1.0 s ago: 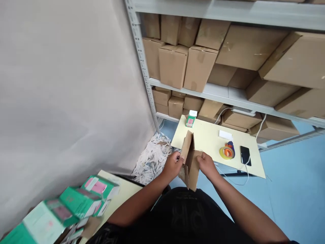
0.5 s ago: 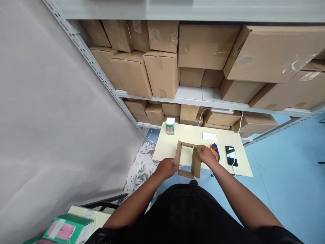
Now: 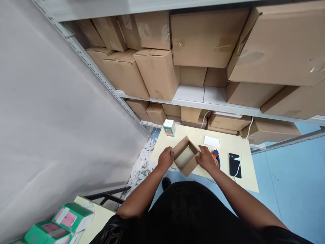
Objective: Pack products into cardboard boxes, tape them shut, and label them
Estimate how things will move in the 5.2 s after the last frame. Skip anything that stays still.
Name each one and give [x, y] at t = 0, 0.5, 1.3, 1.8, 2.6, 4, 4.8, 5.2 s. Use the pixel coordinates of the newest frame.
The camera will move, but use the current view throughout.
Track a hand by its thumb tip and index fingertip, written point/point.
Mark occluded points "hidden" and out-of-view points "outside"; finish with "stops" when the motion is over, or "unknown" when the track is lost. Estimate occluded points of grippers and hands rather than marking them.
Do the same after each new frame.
small brown cardboard box: [185, 156] [179, 155] [180, 154] [182, 153] [183, 155] [175, 156] [180, 158] [185, 157]
blue and orange tape dispenser: [215, 159] [215, 159] [215, 159] [215, 159] [211, 160] [181, 150] stops
left hand: [172, 151]/[173, 153] [170, 151]/[169, 142] [172, 149]/[174, 142] [174, 148]/[174, 148] [175, 150]/[178, 150] [169, 144]/[170, 147] [174, 158]/[176, 144] [180, 156]/[182, 144]
right hand: [198, 156]/[198, 147] [191, 157]/[191, 150] [190, 166]/[189, 158] [189, 156]/[193, 156] [214, 161]/[217, 160] [184, 154]/[184, 145] [184, 158]/[185, 147] [182, 153]/[186, 142]

